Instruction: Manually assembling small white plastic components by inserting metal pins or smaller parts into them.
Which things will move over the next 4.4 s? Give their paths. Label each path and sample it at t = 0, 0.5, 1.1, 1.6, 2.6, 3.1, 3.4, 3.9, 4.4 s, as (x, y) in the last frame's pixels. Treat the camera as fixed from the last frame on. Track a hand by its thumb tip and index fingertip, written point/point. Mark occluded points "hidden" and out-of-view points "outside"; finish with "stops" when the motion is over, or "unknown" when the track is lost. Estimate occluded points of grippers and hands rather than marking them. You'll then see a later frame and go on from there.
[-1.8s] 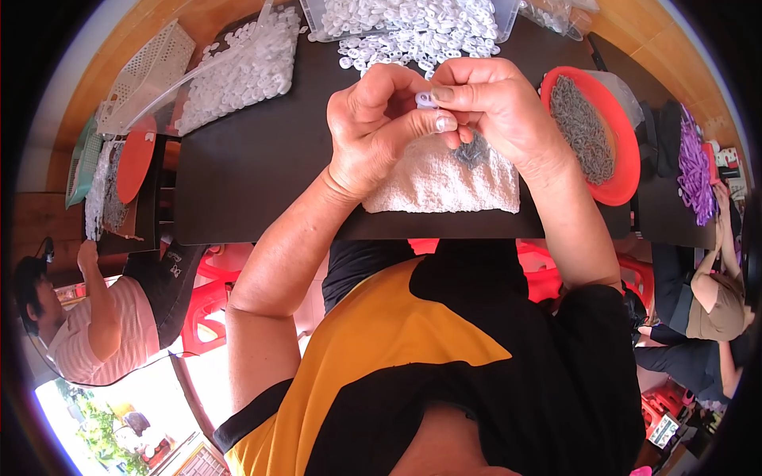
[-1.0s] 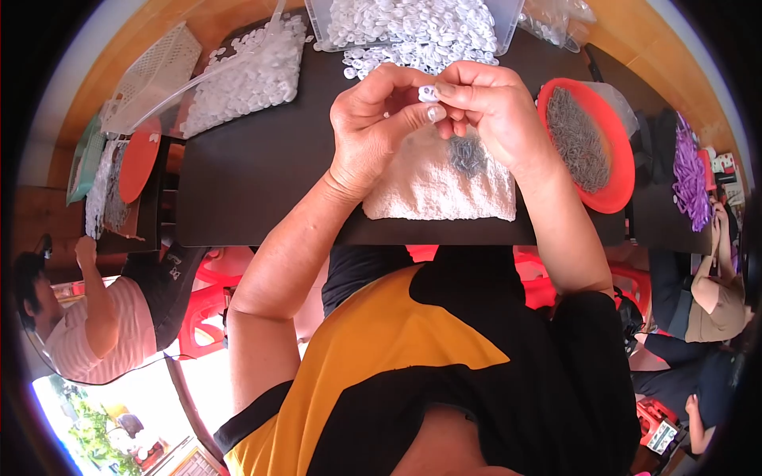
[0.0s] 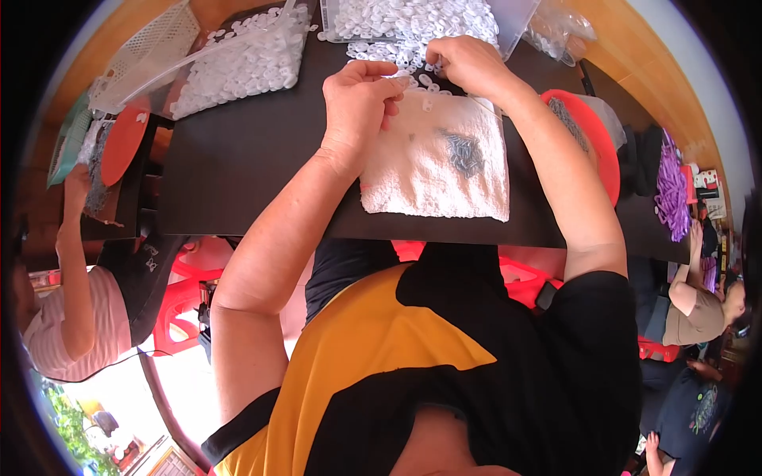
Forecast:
small white plastic component: (401, 75) (400, 76) (408, 83) (417, 77) (411, 84) (413, 83) (423, 87) stops
left hand: (404, 82)/(397, 73) (405, 83)/(398, 75) (408, 85)/(406, 81) (416, 72)/(421, 75) (409, 82)/(407, 85) (412, 83)/(410, 84) (418, 88)/(420, 90) stops
right hand: (444, 69)/(433, 60) (447, 69)/(440, 63) (450, 75)/(452, 67) (433, 90)/(437, 88) (448, 121)/(438, 121) (446, 115)/(438, 115) (449, 90)/(442, 87) (445, 89)/(438, 88) (449, 89)/(441, 80)

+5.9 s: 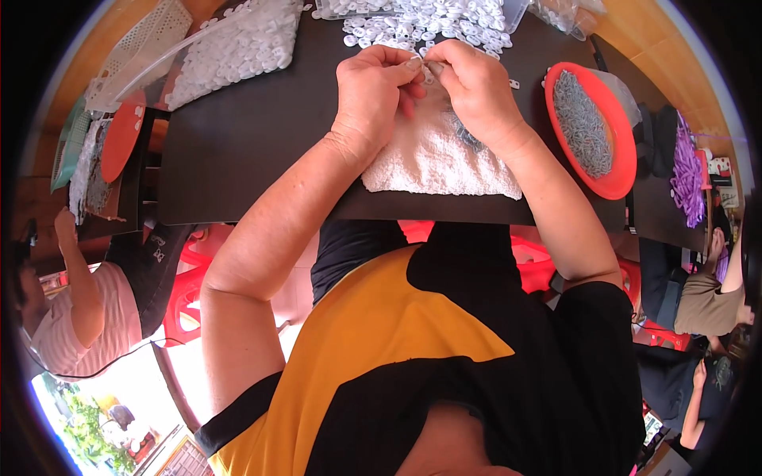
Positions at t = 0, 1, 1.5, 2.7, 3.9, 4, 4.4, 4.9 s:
small white plastic component: (419, 59) (424, 66) (421, 62) (423, 54) (441, 69) (441, 68) (443, 75) (439, 81)
small white plastic cap: hidden hidden (445, 33) (440, 53) hidden hidden hidden hidden
left hand: (416, 61)/(417, 63) (425, 67)/(424, 68) (420, 63)/(420, 65) (412, 52)/(414, 56) (450, 85)/(439, 60) (454, 85)/(439, 60) (454, 90)/(446, 63) (459, 103)/(446, 75)
right hand: (442, 69)/(433, 59) (445, 20)/(446, 15) (458, 37)/(457, 27) (447, 48)/(442, 48) (456, 60)/(445, 58) (454, 65)/(446, 68) (454, 64)/(444, 78) (453, 70)/(443, 87)

